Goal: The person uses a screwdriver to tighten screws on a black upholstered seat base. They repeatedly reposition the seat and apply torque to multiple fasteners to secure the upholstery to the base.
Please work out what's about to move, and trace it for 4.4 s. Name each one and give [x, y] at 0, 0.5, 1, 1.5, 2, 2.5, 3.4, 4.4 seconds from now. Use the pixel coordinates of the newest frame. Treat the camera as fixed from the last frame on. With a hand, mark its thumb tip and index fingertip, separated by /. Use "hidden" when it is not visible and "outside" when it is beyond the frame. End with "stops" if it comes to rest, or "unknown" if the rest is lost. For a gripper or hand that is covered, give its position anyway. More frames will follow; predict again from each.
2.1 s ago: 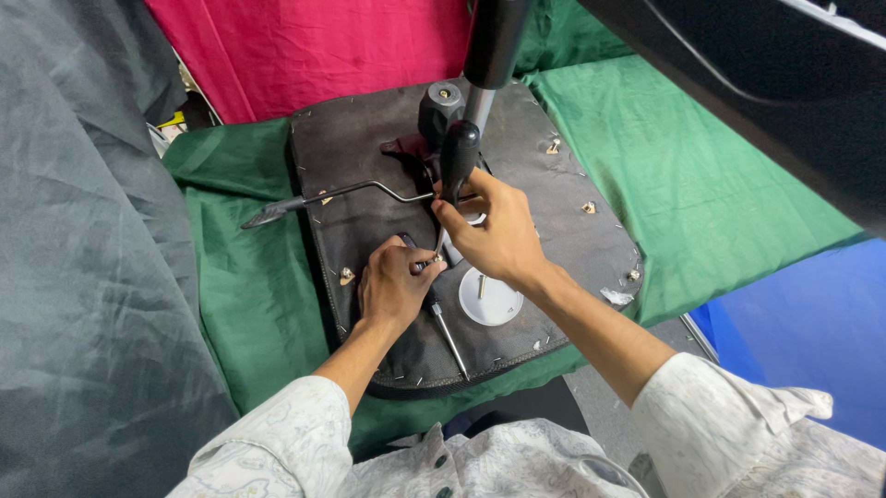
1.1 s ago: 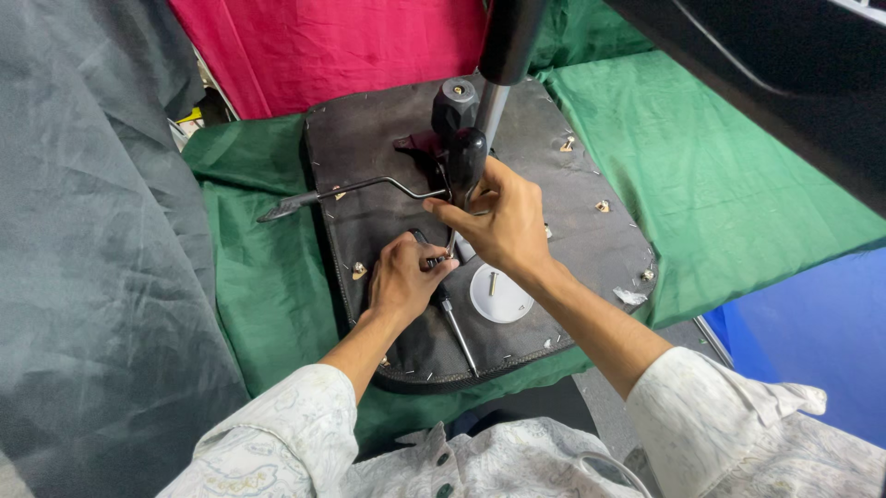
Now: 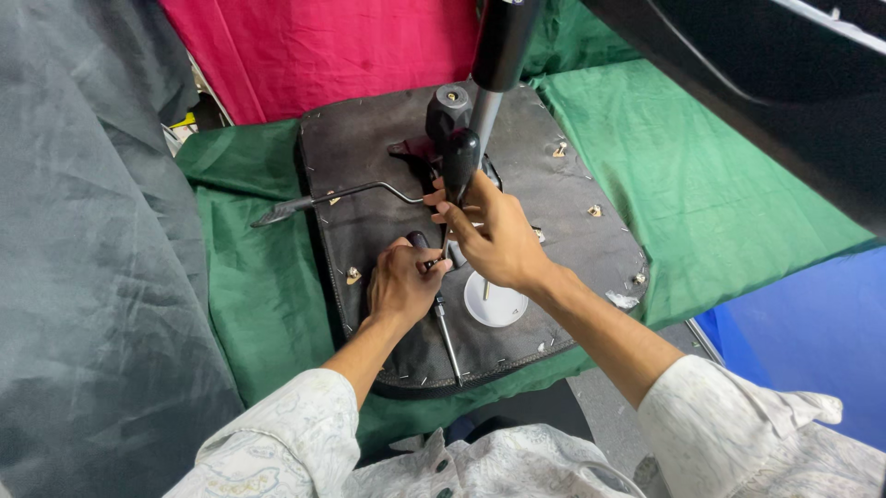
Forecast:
black-handled screwdriver: [455, 185] [470, 183] [475, 179] [464, 175] [448, 191] [440, 197] [466, 192] [389, 194]
left hand: [449, 266]/[442, 257] [450, 268]/[441, 253] [447, 263]/[437, 249] [450, 261]/[440, 252] [452, 266]/[442, 260] [449, 261]/[441, 262] [450, 264]/[441, 256] [363, 270]/[352, 258]
right hand: [445, 208]/[441, 186] [455, 199]/[455, 178] [461, 197]/[462, 170] [447, 200]/[456, 187] [423, 215]/[461, 210] [428, 219]/[431, 202] [426, 209]/[457, 200] [366, 209]/[383, 189]

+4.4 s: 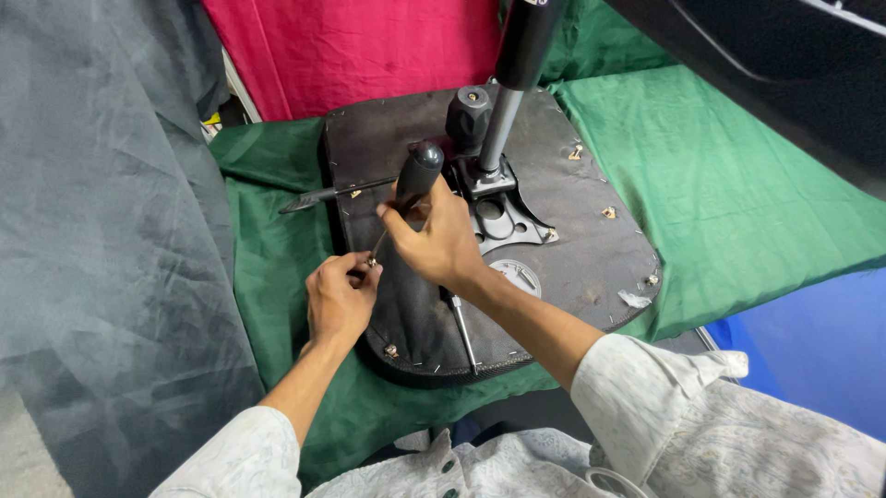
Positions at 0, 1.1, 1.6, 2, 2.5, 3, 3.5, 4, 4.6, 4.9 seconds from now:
black-handled screwdriver: [407, 194] [391, 207] [390, 194] [400, 186] [399, 194] [386, 203] [380, 196] [365, 218] [387, 187] [383, 189]
right hand: [384, 208]/[402, 188] [373, 217]/[390, 207] [377, 213]/[393, 188] [384, 199]/[404, 183] [384, 208]/[402, 183] [373, 222]/[375, 203] [371, 220]/[372, 203] [351, 238]/[369, 217] [362, 201]/[383, 193] [358, 204]/[378, 194]

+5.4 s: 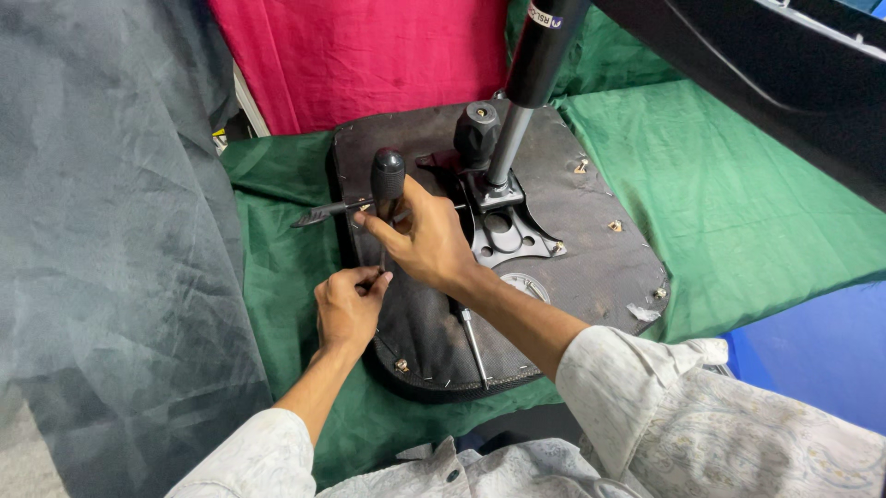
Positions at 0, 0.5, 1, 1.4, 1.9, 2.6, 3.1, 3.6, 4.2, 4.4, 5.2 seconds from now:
black-handled screwdriver: [386, 203] [384, 206] [373, 209] [371, 213] [375, 212] [372, 215] [370, 220] [365, 214] [423, 218] [431, 236] [409, 269]
left hand: [389, 274]/[376, 267] [389, 273]/[377, 270] [386, 277]/[377, 275] [386, 278]/[377, 274] [388, 275]/[378, 273] [385, 280]/[379, 279] [387, 278]/[378, 278] [388, 277]/[381, 280] [382, 293]/[384, 283] [383, 306]/[389, 293] [395, 338]/[386, 325]
right hand: [359, 219]/[380, 204] [362, 223]/[380, 209] [361, 232]/[382, 219] [362, 236]/[383, 220] [357, 236]/[386, 219] [368, 238]/[379, 230] [356, 245]/[390, 227] [354, 239]/[381, 230] [412, 240]/[409, 228] [416, 257]/[412, 253] [387, 294]/[393, 282]

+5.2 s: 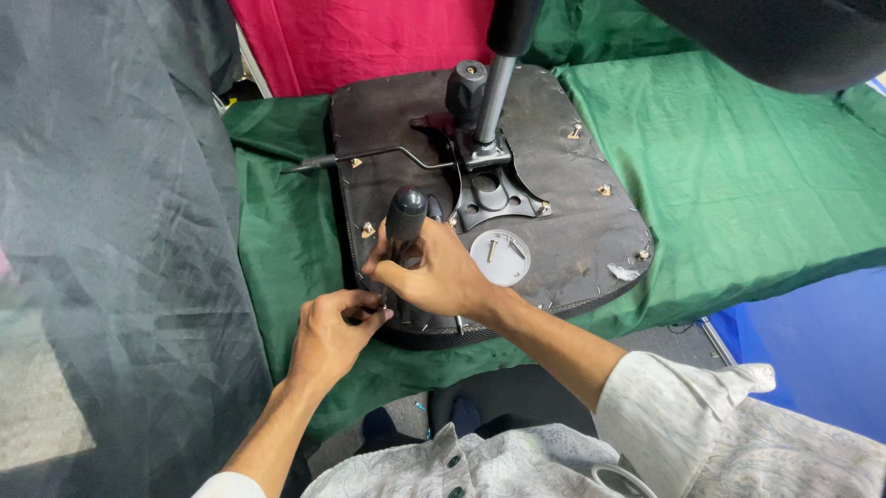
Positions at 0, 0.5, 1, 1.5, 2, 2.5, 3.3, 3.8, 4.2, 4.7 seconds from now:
black-handled screwdriver: [400, 241] [392, 251] [377, 258] [363, 251] [378, 242] [386, 240] [375, 254] [378, 256] [374, 260] [388, 239]
left hand: [385, 313]/[376, 300] [388, 311]/[374, 305] [390, 318]/[376, 311] [393, 319]/[381, 309] [392, 320]/[383, 308] [391, 318]/[379, 305] [392, 310]/[380, 308] [394, 316]/[382, 313] [396, 320]/[384, 320] [396, 312]/[382, 304]
right hand: [376, 266]/[382, 254] [377, 278]/[371, 269] [376, 296]/[370, 274] [360, 289]/[349, 255] [372, 263]/[360, 252] [380, 264]/[372, 256] [367, 279]/[364, 264] [367, 290]/[370, 263] [374, 294]/[383, 277] [364, 275]/[387, 249]

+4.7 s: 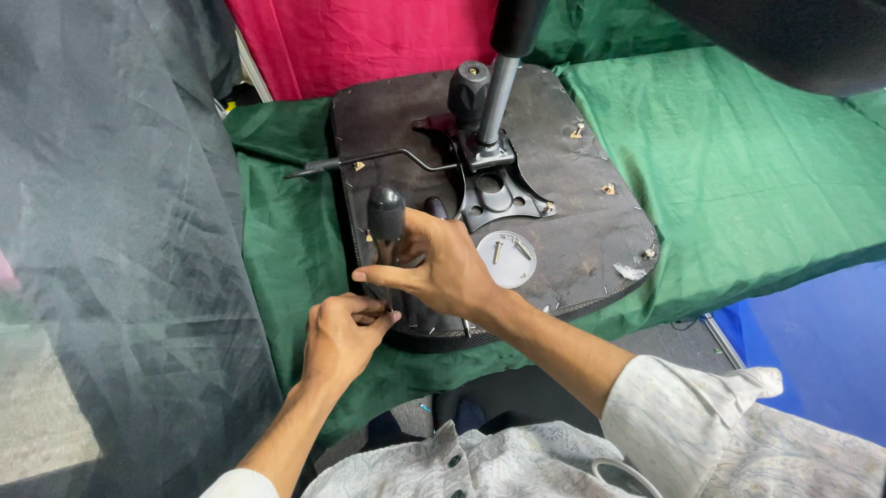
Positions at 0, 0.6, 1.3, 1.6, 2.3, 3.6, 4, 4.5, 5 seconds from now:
black-handled screwdriver: [386, 242] [385, 235] [388, 254] [374, 266] [376, 266] [420, 279] stops
black-handled screwdriver with steel collar: [436, 209] [436, 209] [436, 209] [436, 209] [436, 209] [436, 209] [456, 290] [457, 265] [503, 149]
left hand: [396, 314]/[382, 307] [396, 315]/[382, 304] [395, 316]/[382, 312] [395, 316]/[383, 314] [397, 318]/[381, 313] [393, 299]/[383, 313] [377, 269]/[357, 246] [384, 257]/[362, 224] [455, 235]/[450, 205]
right hand: [362, 279]/[386, 252] [384, 266]/[376, 242] [368, 290]/[387, 259] [354, 295]/[395, 271] [366, 294]/[376, 276] [398, 268]/[431, 263] [429, 253]/[453, 216] [426, 247]/[446, 208] [484, 152]/[505, 107]

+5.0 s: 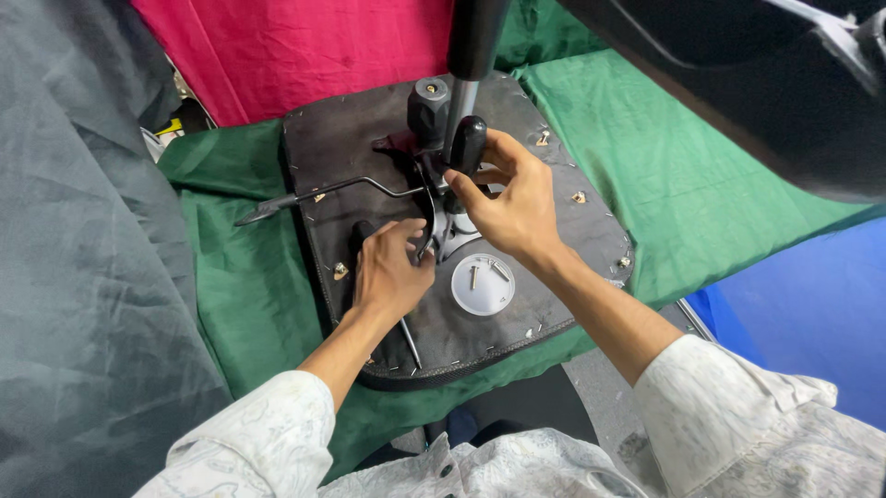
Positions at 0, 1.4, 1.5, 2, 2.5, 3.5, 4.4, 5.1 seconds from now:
black-handled screwdriver with steel collar: [455, 183] [440, 184] [442, 184] [431, 186] [426, 186] [428, 184] [424, 186] [449, 190]
left hand: [428, 252]/[420, 223] [433, 253]/[433, 248] [434, 253]/[432, 247] [436, 253]/[432, 247] [437, 253]/[434, 246] [434, 255]/[430, 248] [434, 258]/[428, 256] [438, 253]/[426, 245]
right hand: [448, 171]/[463, 126] [426, 197]/[446, 156] [424, 191]/[464, 162] [421, 203]/[424, 164] [408, 208]/[442, 189] [409, 202]/[431, 205] [408, 207]/[425, 196] [420, 214]/[454, 211]

